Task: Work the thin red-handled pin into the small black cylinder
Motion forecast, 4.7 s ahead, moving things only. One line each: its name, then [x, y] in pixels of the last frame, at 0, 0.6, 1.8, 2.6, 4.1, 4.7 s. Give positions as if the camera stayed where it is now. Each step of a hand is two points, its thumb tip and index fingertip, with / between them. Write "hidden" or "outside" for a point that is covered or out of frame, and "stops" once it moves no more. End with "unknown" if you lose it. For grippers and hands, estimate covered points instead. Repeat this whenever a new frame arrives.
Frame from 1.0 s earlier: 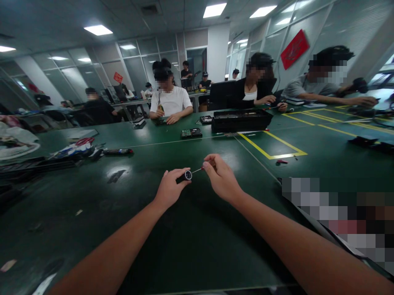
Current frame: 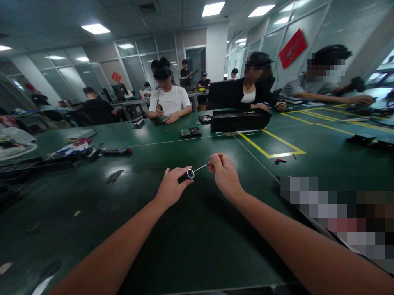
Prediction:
right hand: [213, 154]/[209, 159] [211, 154]/[207, 160] [209, 158]/[203, 159] [217, 152]/[214, 158] [209, 155]/[209, 162] [206, 159]/[207, 163]

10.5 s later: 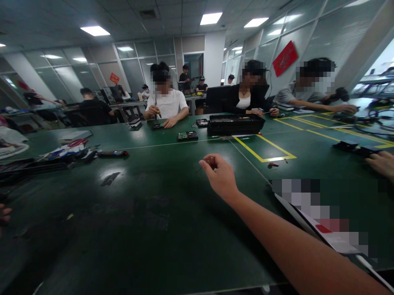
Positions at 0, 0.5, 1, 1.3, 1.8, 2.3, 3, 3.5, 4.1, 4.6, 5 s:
small black cylinder with silver rim: hidden [124, 177] [187, 176] stops
right hand: [201, 162]/[203, 161] [204, 159]/[204, 164] [208, 159]/[205, 163] [202, 162]/[200, 165] [202, 161]/[202, 165] [201, 162]/[199, 168] [204, 164]/[199, 165] [201, 163]/[200, 169] [216, 156]/[210, 162] [209, 157]/[206, 162] [205, 157]/[203, 164]

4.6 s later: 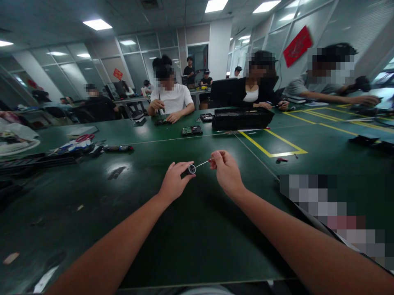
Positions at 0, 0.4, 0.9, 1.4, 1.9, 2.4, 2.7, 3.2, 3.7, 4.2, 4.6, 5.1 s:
right hand: [214, 151]/[211, 156] [211, 151]/[208, 158] [212, 151]/[210, 158] [209, 154]/[206, 162] [212, 154]/[208, 157] [212, 155]/[212, 156] [222, 149]/[219, 156] [215, 151]/[212, 156] [209, 155]/[208, 161] [213, 153]/[207, 154] [213, 154]/[207, 155] [224, 148]/[220, 154]

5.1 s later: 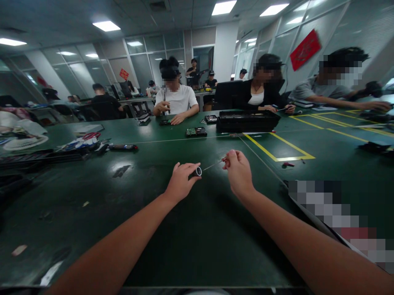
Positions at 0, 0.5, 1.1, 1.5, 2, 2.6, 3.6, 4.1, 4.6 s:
thin red-handled pin tool: [221, 161] [216, 162] [215, 162] [213, 165] [214, 166] [213, 167] [212, 168] [212, 166] [219, 164]
right hand: [229, 150]/[225, 156] [222, 152]/[218, 158] [220, 152]/[217, 159] [218, 153]/[214, 162] [220, 156]/[214, 154] [217, 155]/[213, 158] [216, 158]/[212, 162] [217, 158]/[215, 158] [226, 154]/[222, 160]

